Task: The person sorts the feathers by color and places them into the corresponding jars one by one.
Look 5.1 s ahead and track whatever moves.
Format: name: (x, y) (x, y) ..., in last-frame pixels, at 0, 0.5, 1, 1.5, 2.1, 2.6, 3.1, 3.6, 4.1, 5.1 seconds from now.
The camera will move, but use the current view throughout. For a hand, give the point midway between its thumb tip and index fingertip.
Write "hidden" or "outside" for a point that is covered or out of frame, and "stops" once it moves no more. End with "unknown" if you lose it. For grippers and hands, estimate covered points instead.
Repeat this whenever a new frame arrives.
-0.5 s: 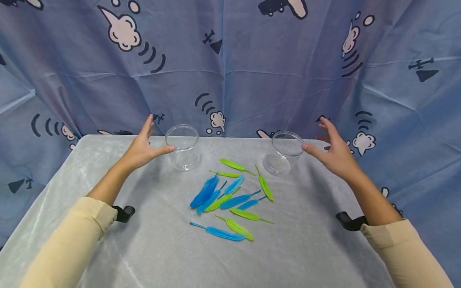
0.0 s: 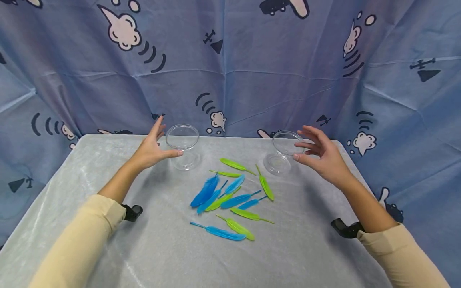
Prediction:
green feather: (265, 186) (265, 186) (265, 186) (265, 186) (265, 186) (263, 185) (262, 184) (262, 184) (259, 176) (237, 148)
right hand: (305, 141) (288, 161) (277, 172) (272, 177) (271, 180) (269, 180) (270, 179) (270, 179) (267, 171) (245, 144)

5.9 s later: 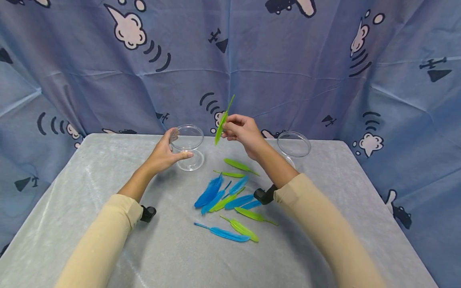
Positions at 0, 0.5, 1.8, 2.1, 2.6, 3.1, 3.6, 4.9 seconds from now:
green feather: (223, 123) (214, 114) (194, 132) (188, 152) stops
right hand: (230, 124) (220, 119) (203, 135) (203, 136) (225, 138) (247, 153) (254, 161) (256, 168)

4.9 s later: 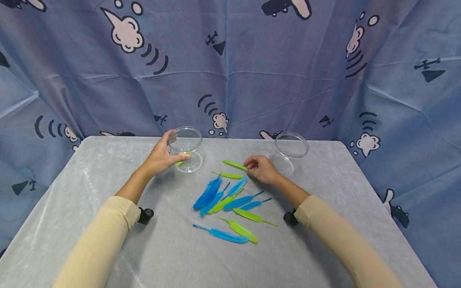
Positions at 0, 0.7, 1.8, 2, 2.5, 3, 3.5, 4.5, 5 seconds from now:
green feather: (237, 166) (238, 159) (229, 134) (229, 132) (221, 119) (207, 124) (198, 130) (196, 149) (196, 149)
right hand: (254, 169) (253, 165) (235, 143) (229, 138) (222, 126) (210, 131) (203, 136) (219, 139) (235, 160)

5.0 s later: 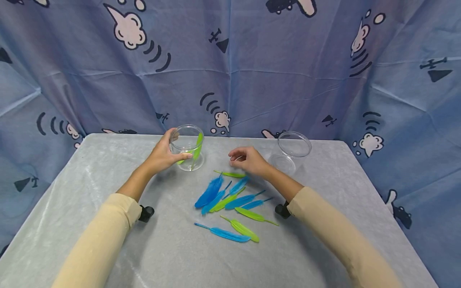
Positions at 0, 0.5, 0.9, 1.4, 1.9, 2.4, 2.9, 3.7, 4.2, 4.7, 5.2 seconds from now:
slim green feather: (232, 174) (232, 174) (231, 175) (230, 175) (230, 175) (231, 173) (233, 162) (236, 141) (229, 126) (215, 124) (199, 133)
right hand: (238, 159) (243, 169) (245, 172) (245, 172) (246, 171) (247, 167) (249, 156) (252, 136) (246, 120) (231, 117) (214, 125)

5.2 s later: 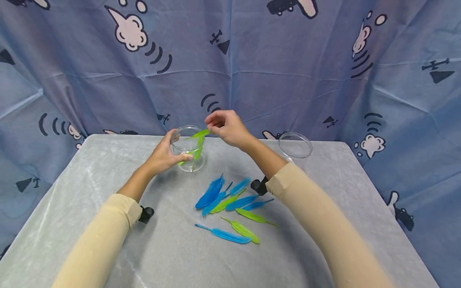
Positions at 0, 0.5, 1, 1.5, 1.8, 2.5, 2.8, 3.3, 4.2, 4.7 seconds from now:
slim green feather: (200, 134) (195, 144) (192, 147) (190, 162) stops
right hand: (215, 127) (205, 134) (200, 137) (208, 139) (223, 151) (240, 181) (244, 192) (248, 204) (247, 207) (248, 200)

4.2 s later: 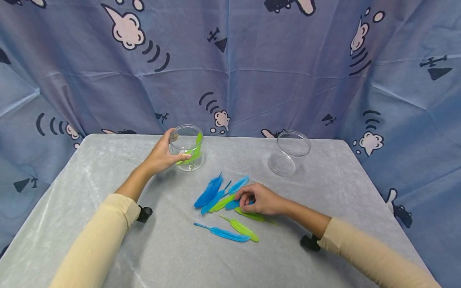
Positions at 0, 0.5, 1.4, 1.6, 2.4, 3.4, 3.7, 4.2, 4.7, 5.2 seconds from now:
green feather: (253, 215) (253, 210) (246, 182) (246, 174) (232, 155) (216, 126) (210, 125) (199, 134) (194, 143) (194, 155)
right hand: (246, 205) (247, 199) (249, 163) (249, 157) (248, 144) (235, 117) (228, 115) (218, 123) (211, 133) (209, 136)

